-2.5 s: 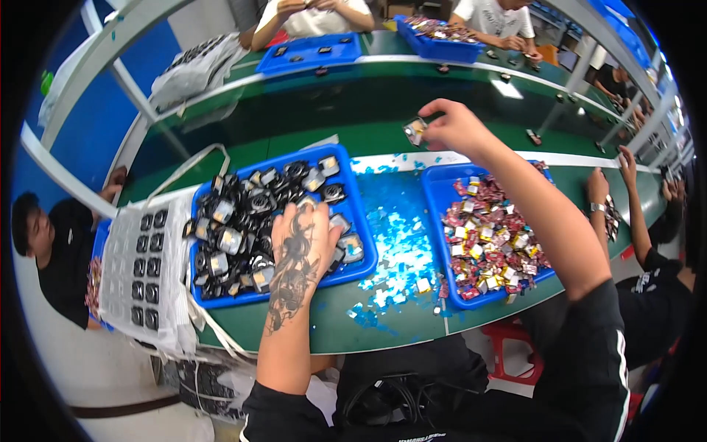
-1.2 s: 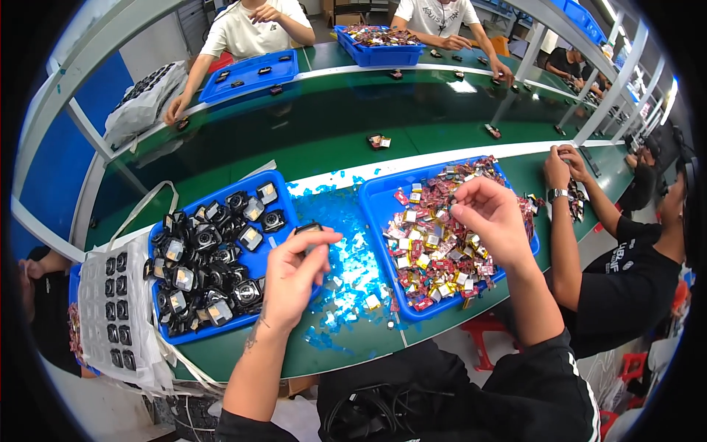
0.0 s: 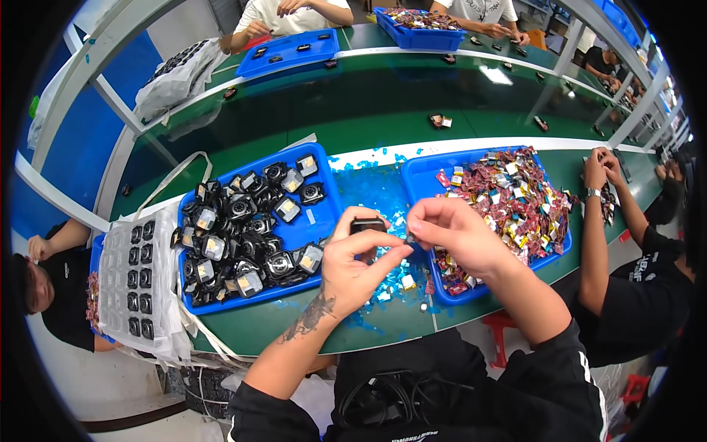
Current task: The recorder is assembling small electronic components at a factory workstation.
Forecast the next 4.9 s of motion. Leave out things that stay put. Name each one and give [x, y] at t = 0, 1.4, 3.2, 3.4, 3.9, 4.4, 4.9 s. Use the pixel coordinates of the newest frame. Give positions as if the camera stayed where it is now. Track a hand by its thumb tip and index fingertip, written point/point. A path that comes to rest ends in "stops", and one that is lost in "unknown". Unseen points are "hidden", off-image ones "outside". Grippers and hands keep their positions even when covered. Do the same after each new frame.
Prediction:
black watch case: [368, 227] [376, 232] [374, 246] [374, 246] [366, 237] [356, 229] [350, 221]
red circuit board with battery: [412, 240] [373, 262] hidden hidden hidden hidden hidden
left hand: [404, 254]/[401, 244] [404, 268]/[400, 259] [392, 249]/[399, 234] [392, 251]/[398, 234] [393, 252]/[397, 237] [387, 245]/[387, 235] [376, 226]/[382, 224]
right hand: [410, 230]/[411, 240] [425, 250]/[419, 249] [413, 242]/[412, 239] [413, 245]/[413, 242] [412, 249]/[414, 244] [415, 250]/[420, 244] [395, 236]/[389, 219]

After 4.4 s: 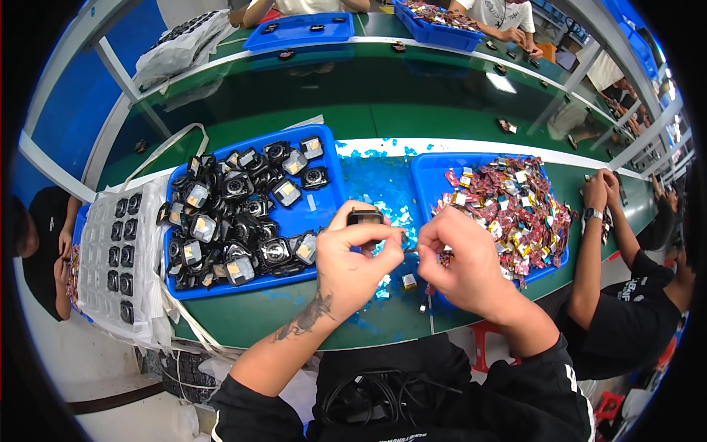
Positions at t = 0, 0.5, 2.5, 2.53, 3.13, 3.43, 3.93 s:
black watch case: [366, 220] [359, 211] [413, 220] [413, 221] [403, 210] [404, 212] [390, 201]
left hand: [396, 240]/[398, 229] [388, 219]/[393, 218] [401, 242]/[410, 199] [401, 242]/[410, 199] [389, 231]/[391, 182] [393, 233]/[392, 186] [373, 223]/[383, 194]
right hand: [424, 248]/[433, 243] [407, 231]/[404, 213] [421, 236]/[427, 233] [421, 236]/[428, 234] [410, 233]/[419, 221] [411, 230]/[417, 218] [419, 243]/[422, 215]

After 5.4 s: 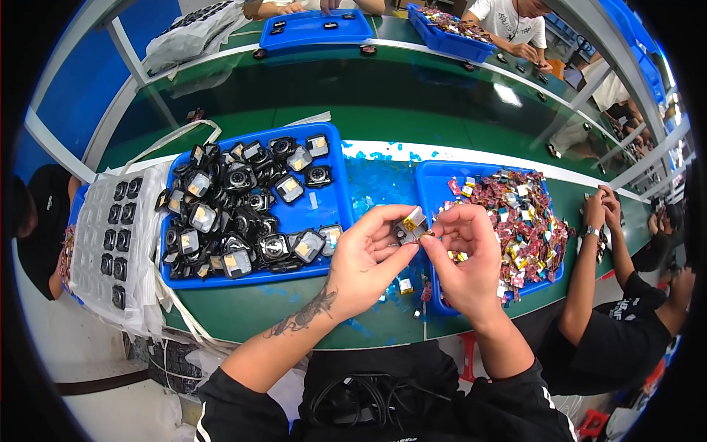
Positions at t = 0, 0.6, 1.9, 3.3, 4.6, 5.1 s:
black watch case: [407, 230] [406, 230] [404, 231] [492, 137] stops
red circuit board with battery: [414, 221] [408, 226] [407, 243] [489, 132] stops
black watch case: hidden hidden hidden hidden [388, 217] [371, 216]
red circuit board with battery: hidden hidden hidden hidden [412, 257] [400, 242]
left hand: [413, 248]/[413, 211] [407, 244]/[405, 206] [399, 241]/[392, 210] [299, 197]/[287, 182] [414, 249]/[413, 237] [397, 230]/[399, 232]
right hand: [426, 239]/[441, 218] [421, 241]/[430, 205] [419, 239]/[426, 206] [422, 123]/[431, 115] [423, 225]/[425, 222] [432, 237]/[434, 233]

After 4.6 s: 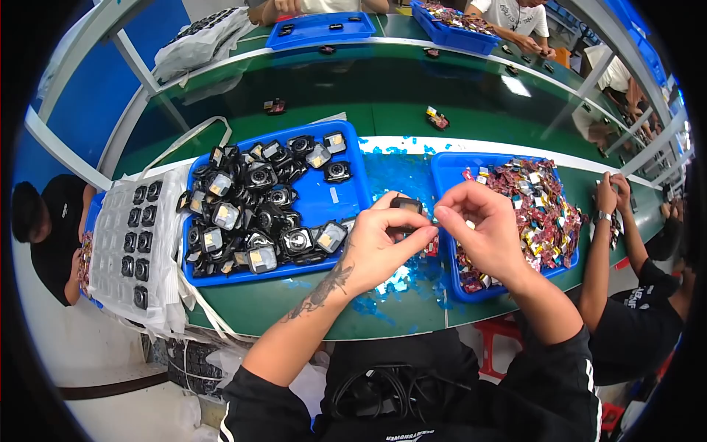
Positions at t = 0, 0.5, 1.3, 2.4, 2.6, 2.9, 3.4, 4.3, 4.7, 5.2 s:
black watch case: [405, 207] [387, 206] [419, 205] [433, 211] [437, 218] [419, 200] [420, 211] [437, 216] [425, 213] [427, 123]
red circuit board with battery: [430, 244] [417, 231] [424, 234] [427, 240] [430, 246] [421, 237] [444, 235] [442, 235] [430, 243] [415, 123]
left hand: [431, 236]/[430, 226] [414, 219]/[416, 221] [411, 222]/[410, 181] [414, 230]/[425, 197] [413, 236]/[426, 202] [406, 216]/[402, 177] [422, 241]/[433, 215] [430, 244]/[436, 211] [422, 233]/[413, 184] [338, 200]/[342, 180]
right hand: [439, 213]/[440, 210] [448, 224]/[449, 220] [436, 221]/[433, 208] [429, 224]/[456, 221] [428, 226]/[456, 220] [421, 250]/[436, 226] [452, 232]/[444, 220] [442, 236]/[452, 215] [437, 226]/[440, 192] [420, 129]/[434, 118]

